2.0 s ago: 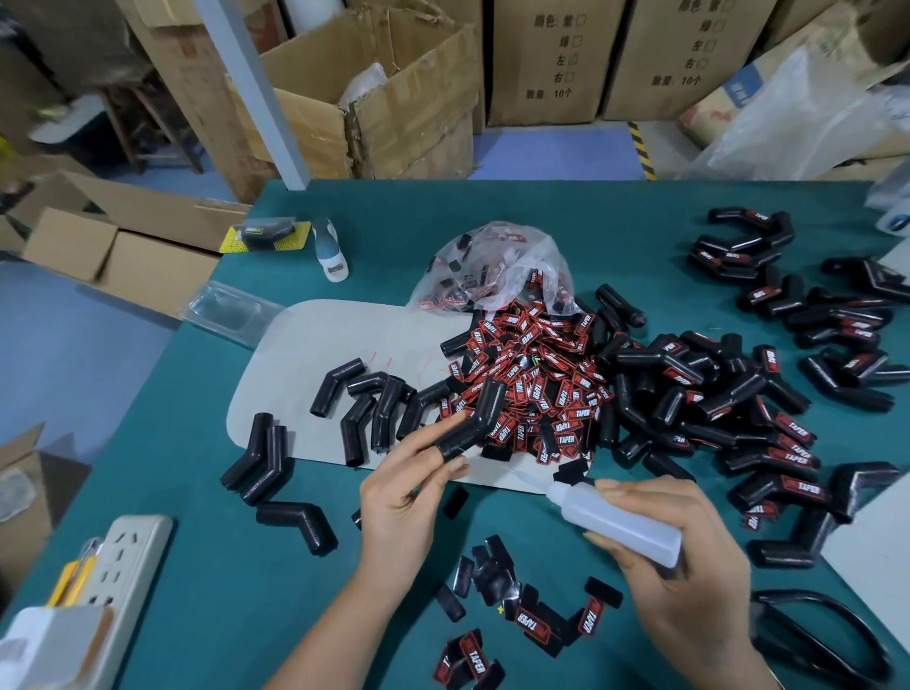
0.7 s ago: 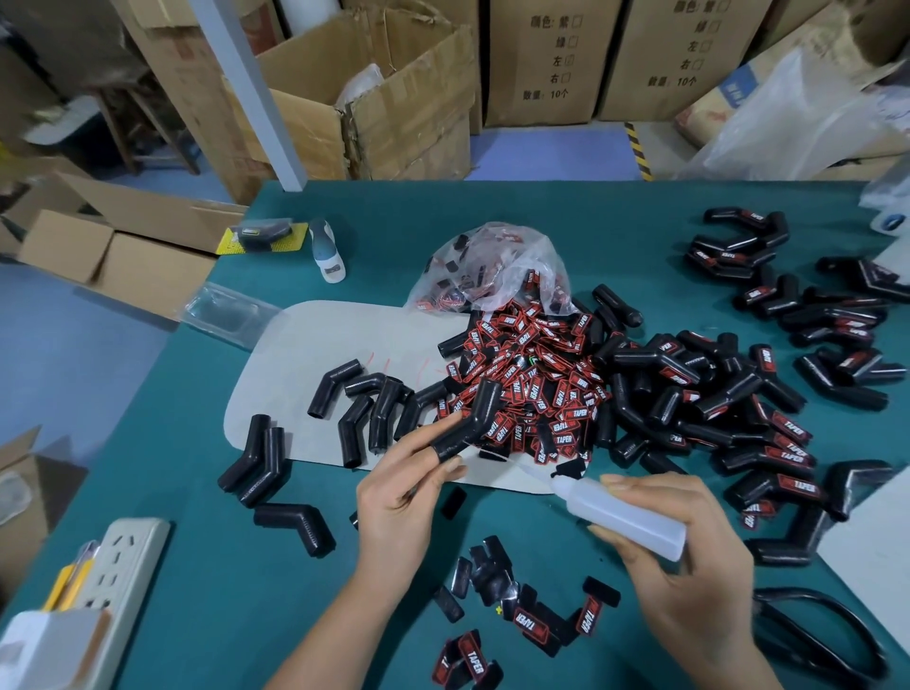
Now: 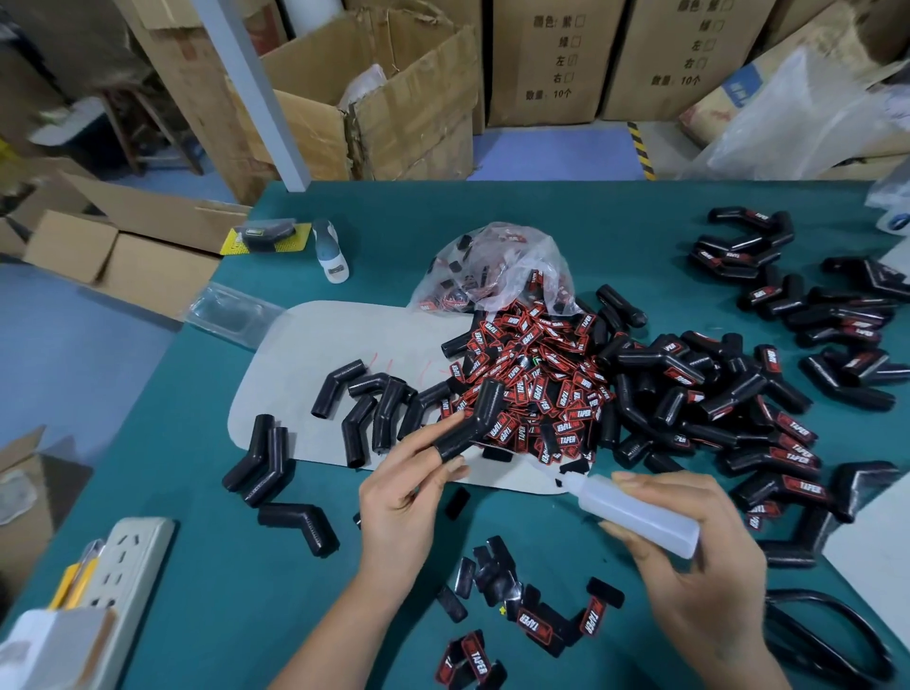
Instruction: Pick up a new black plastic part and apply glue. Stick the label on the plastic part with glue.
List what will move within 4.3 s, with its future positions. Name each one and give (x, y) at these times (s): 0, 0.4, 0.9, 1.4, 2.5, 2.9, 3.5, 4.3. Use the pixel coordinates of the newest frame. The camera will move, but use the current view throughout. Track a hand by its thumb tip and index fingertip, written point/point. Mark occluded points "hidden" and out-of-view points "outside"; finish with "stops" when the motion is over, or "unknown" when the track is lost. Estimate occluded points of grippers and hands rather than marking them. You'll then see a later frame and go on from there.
black angled plastic part: (478, 423) (476, 424) (483, 444) (481, 462) (449, 449) (449, 449) (449, 436) (471, 455)
white squeeze glue bottle: (633, 514) (636, 511) (650, 456) (630, 471) (639, 479) stops
red and black logo label: hidden hidden hidden hidden hidden (510, 443) (506, 489) (525, 487)
left hand: (452, 455)/(471, 443) (450, 454)/(464, 462) (447, 450)/(465, 441) (455, 449)/(463, 435) (434, 430)/(455, 433) (441, 433)/(466, 430) (451, 452)/(449, 421) (464, 457)/(458, 418)
right hand: (617, 513)/(632, 492) (624, 507)/(638, 482) (627, 460)/(649, 435) (616, 459)/(643, 461) (529, 458)/(527, 431) (524, 452)/(522, 455) (520, 495)/(523, 493) (528, 485)/(534, 483)

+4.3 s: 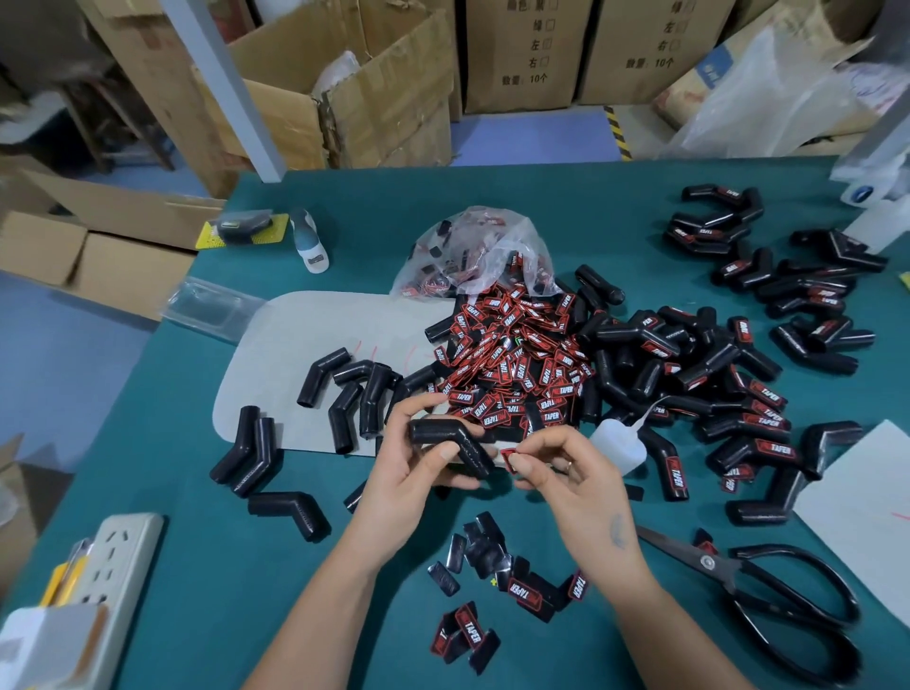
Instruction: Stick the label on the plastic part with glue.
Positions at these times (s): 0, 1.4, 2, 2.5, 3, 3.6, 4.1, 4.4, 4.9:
black angled plastic part: (456, 434) (472, 449) stops
red and black logo label: (509, 461) (497, 474) stops
left hand: (450, 436)/(442, 399) (472, 463)/(466, 391) (476, 466)/(470, 393) stops
right hand: (512, 459)/(518, 456) (498, 471)/(507, 466) (497, 474)/(505, 471) (496, 472)/(504, 470) (503, 471)/(510, 466) (496, 473)/(504, 469) stops

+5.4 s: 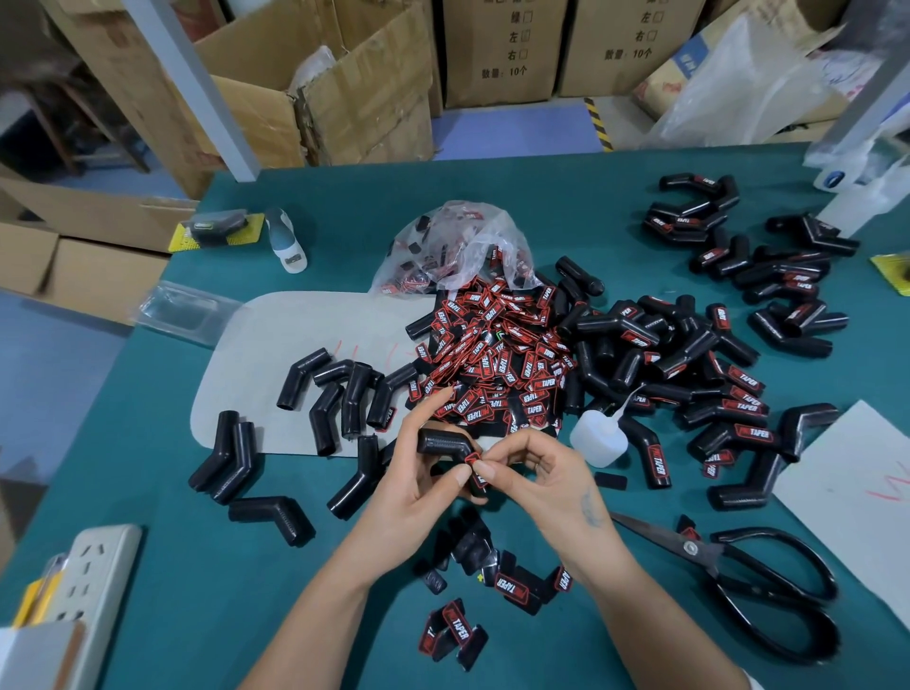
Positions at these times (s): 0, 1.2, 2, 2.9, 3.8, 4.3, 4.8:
red and black logo label: (478, 471) (476, 433) (479, 449) (478, 449) (479, 453) stops
left hand: (467, 459)/(447, 386) (455, 443)/(456, 409) (470, 453)/(466, 421) (467, 452)/(464, 422) (466, 456)/(466, 425) (468, 457)/(467, 427) (473, 465)/(476, 433)
right hand: (475, 465)/(485, 461) (508, 434)/(482, 442) (482, 459)/(479, 455) (483, 454)/(476, 446) (480, 461)/(475, 457) stops

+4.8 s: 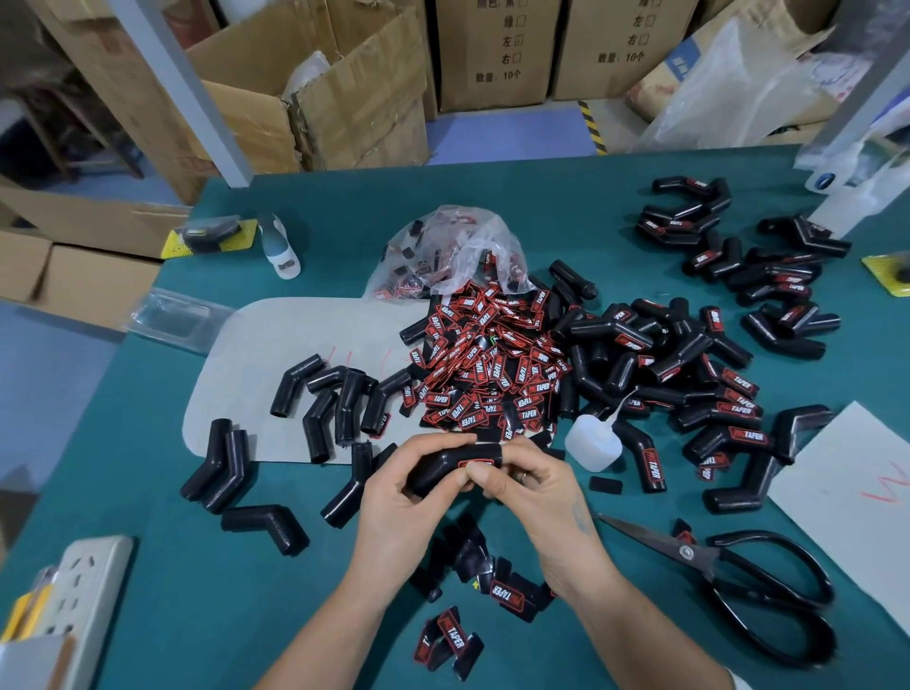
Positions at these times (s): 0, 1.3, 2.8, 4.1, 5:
left hand: (467, 471)/(469, 439) (454, 457)/(460, 437) stops
right hand: (471, 468)/(465, 469) (473, 464)/(463, 462) (492, 447)/(478, 474) (482, 458)/(480, 440) (477, 462)/(477, 446)

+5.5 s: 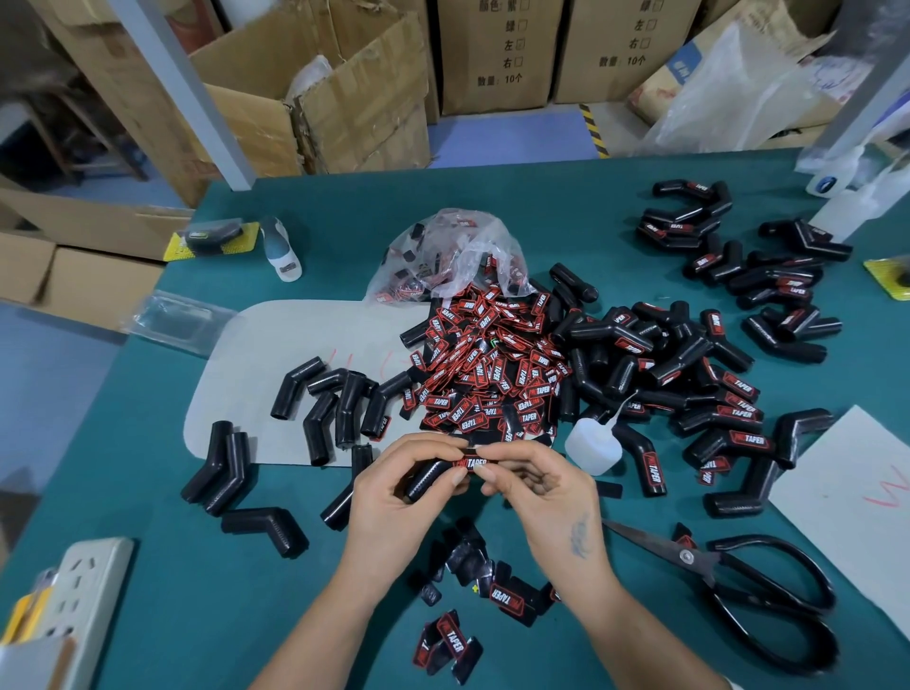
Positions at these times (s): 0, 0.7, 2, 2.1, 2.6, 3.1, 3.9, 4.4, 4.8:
left hand: (456, 467)/(459, 453) (460, 465)/(470, 450) (457, 472)/(479, 454) (456, 472)/(478, 451) (456, 466)/(474, 448) stops
right hand: (477, 468)/(480, 449) (482, 461)/(481, 445) (485, 468)/(486, 438) (486, 470)/(487, 438) (484, 469)/(486, 436) (482, 471)/(481, 433) (480, 471)/(479, 432) (484, 467)/(481, 428) (481, 465)/(478, 424)

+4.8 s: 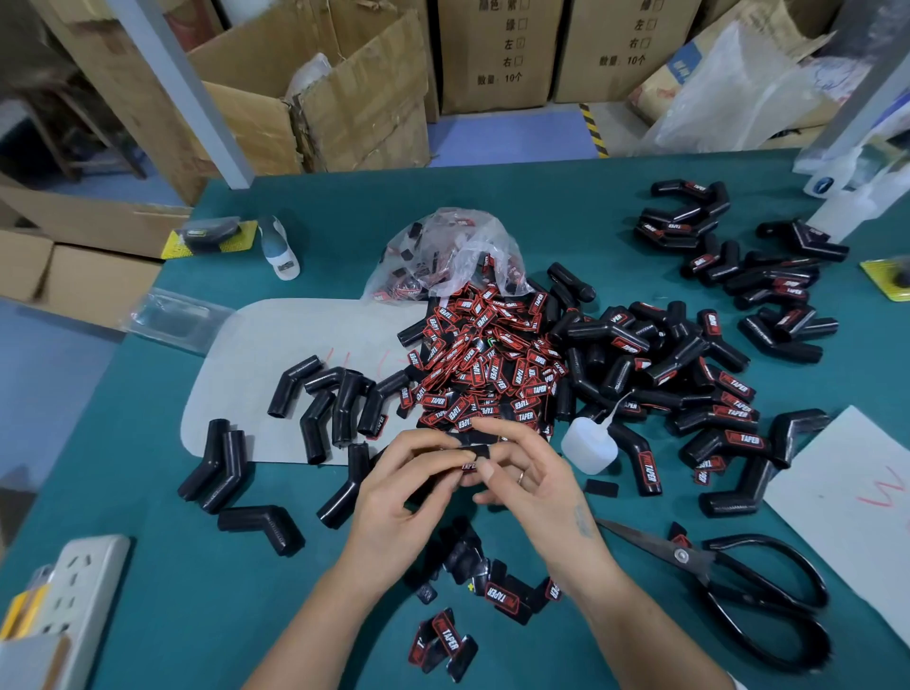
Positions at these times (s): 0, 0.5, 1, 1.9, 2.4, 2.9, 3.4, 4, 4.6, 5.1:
left hand: (454, 465)/(466, 448) (457, 470)/(457, 439) (445, 462)/(450, 440) (457, 469)/(464, 440) (451, 465)/(465, 452) (452, 463)/(476, 449) (459, 463)/(467, 454) (460, 472)/(468, 462) (445, 464)/(466, 448) (460, 483)/(461, 412)
right hand: (477, 463)/(474, 423) (474, 464)/(474, 419) (475, 461)/(473, 413) (471, 469)/(481, 413) (483, 460)/(483, 406) (472, 466)/(483, 407) (482, 468)/(474, 417) (476, 471)/(470, 415) (481, 461)/(478, 411) (465, 470)/(479, 414)

